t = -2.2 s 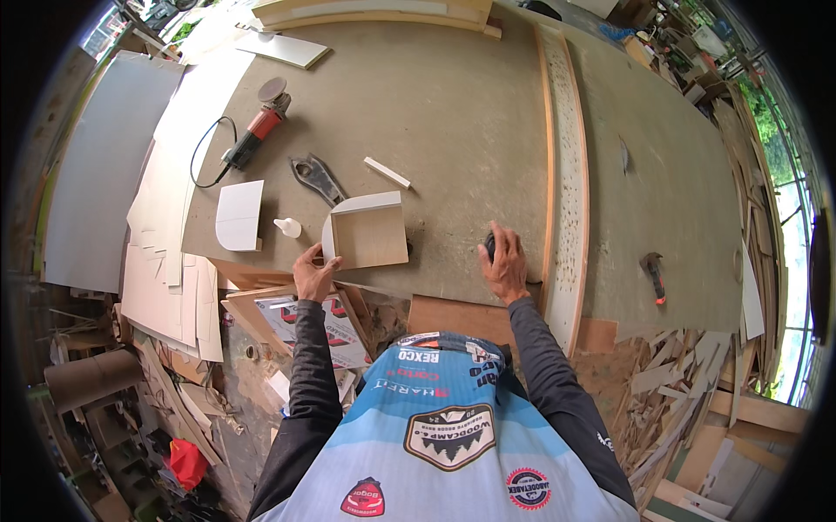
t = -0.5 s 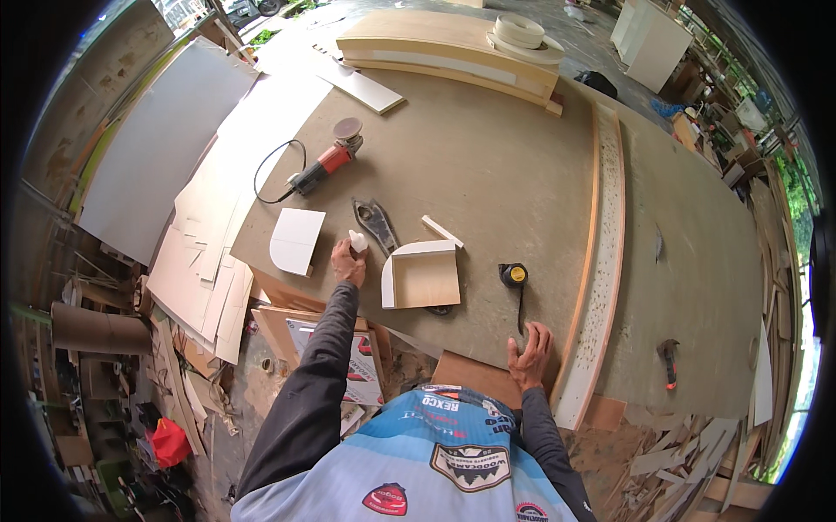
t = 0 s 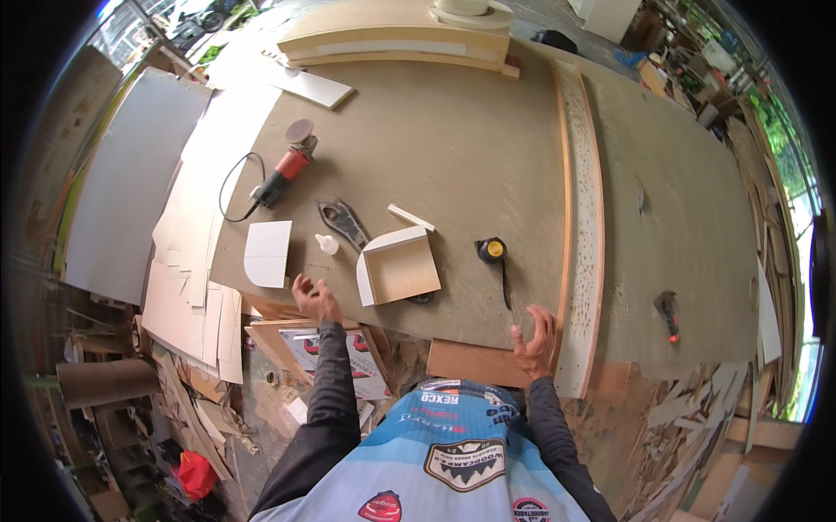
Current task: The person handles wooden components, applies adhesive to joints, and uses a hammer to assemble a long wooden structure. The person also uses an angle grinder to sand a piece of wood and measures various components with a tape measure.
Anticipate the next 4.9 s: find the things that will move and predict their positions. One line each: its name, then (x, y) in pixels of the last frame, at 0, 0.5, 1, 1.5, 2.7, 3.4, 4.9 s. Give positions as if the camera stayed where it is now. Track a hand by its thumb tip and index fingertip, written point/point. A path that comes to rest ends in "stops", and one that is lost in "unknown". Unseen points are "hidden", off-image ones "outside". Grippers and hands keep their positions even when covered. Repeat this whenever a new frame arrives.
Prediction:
black and yellow tape measure: (492, 249) (492, 249) (492, 249) (477, 250) (675, 235) (672, 221) (670, 221)
long white board with wooden edges and nail holes: (584, 215) (584, 215) (582, 226) (564, 200) (564, 200) (564, 200) (552, 214)
left hand: (321, 283)/(302, 275) (412, 341)/(400, 325) (553, 339)/(539, 318) (467, 262)/(458, 232) (595, 212)/(600, 209) (585, 210)/(569, 186) (575, 322)/(546, 285)
right hand: (519, 328)/(533, 311) (616, 378)/(630, 378) (609, 364)/(606, 369) (616, 350)/(620, 354) (656, 240)/(658, 231) (653, 223)/(653, 216) (650, 225)/(651, 218)

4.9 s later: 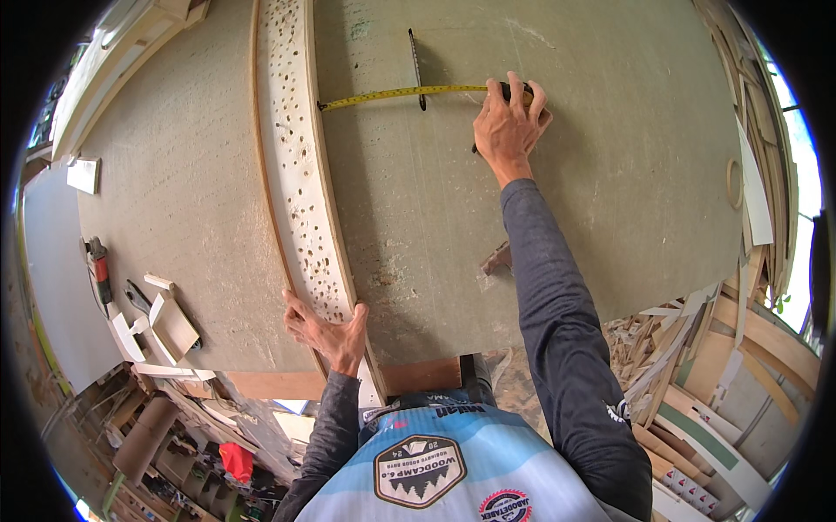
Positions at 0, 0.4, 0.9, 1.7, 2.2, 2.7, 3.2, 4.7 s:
black and yellow tape measure: (515, 94) (514, 94) (514, 93) (515, 93) (514, 94) (515, 94) (516, 93) (245, 313)
long white board with wooden edges and nail holes: (295, 163) (300, 166) (300, 166) (302, 166) (302, 168) (303, 167) (303, 166) (350, 147)
left hand: (359, 308)/(283, 293) (361, 308)/(285, 292) (363, 306)/(286, 292) (360, 309)/(286, 288) (361, 310)/(287, 288) (361, 309)/(286, 287) (354, 308)/(287, 279) (358, 267)/(309, 243)
right hand: (491, 101)/(490, 89) (491, 101)/(490, 88) (490, 100)/(489, 90) (490, 99)/(488, 90) (491, 99)/(488, 90) (490, 100)/(489, 91) (491, 100)/(490, 92) (273, 307)/(255, 281)

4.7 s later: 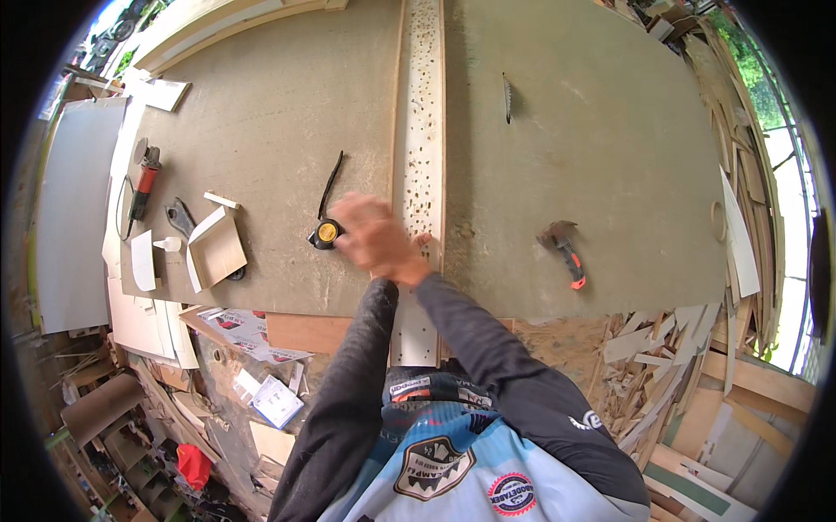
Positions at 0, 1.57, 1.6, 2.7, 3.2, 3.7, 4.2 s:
claw hammer with black and orange handle: (566, 251) (451, 295) (446, 297) (444, 108) (455, 99) (430, 105) (448, 15)
left hand: (426, 239)/(388, 209) (442, 185)/(390, 146) (443, 185)/(391, 145) (441, 192)/(392, 156) stops
right hand: (355, 239)/(351, 208) (434, 313)/(444, 292) (434, 310)/(442, 291) (440, 125)/(453, 133) (439, 112)/(453, 115) (428, 113)/(446, 120) (440, 25)/(453, 35)

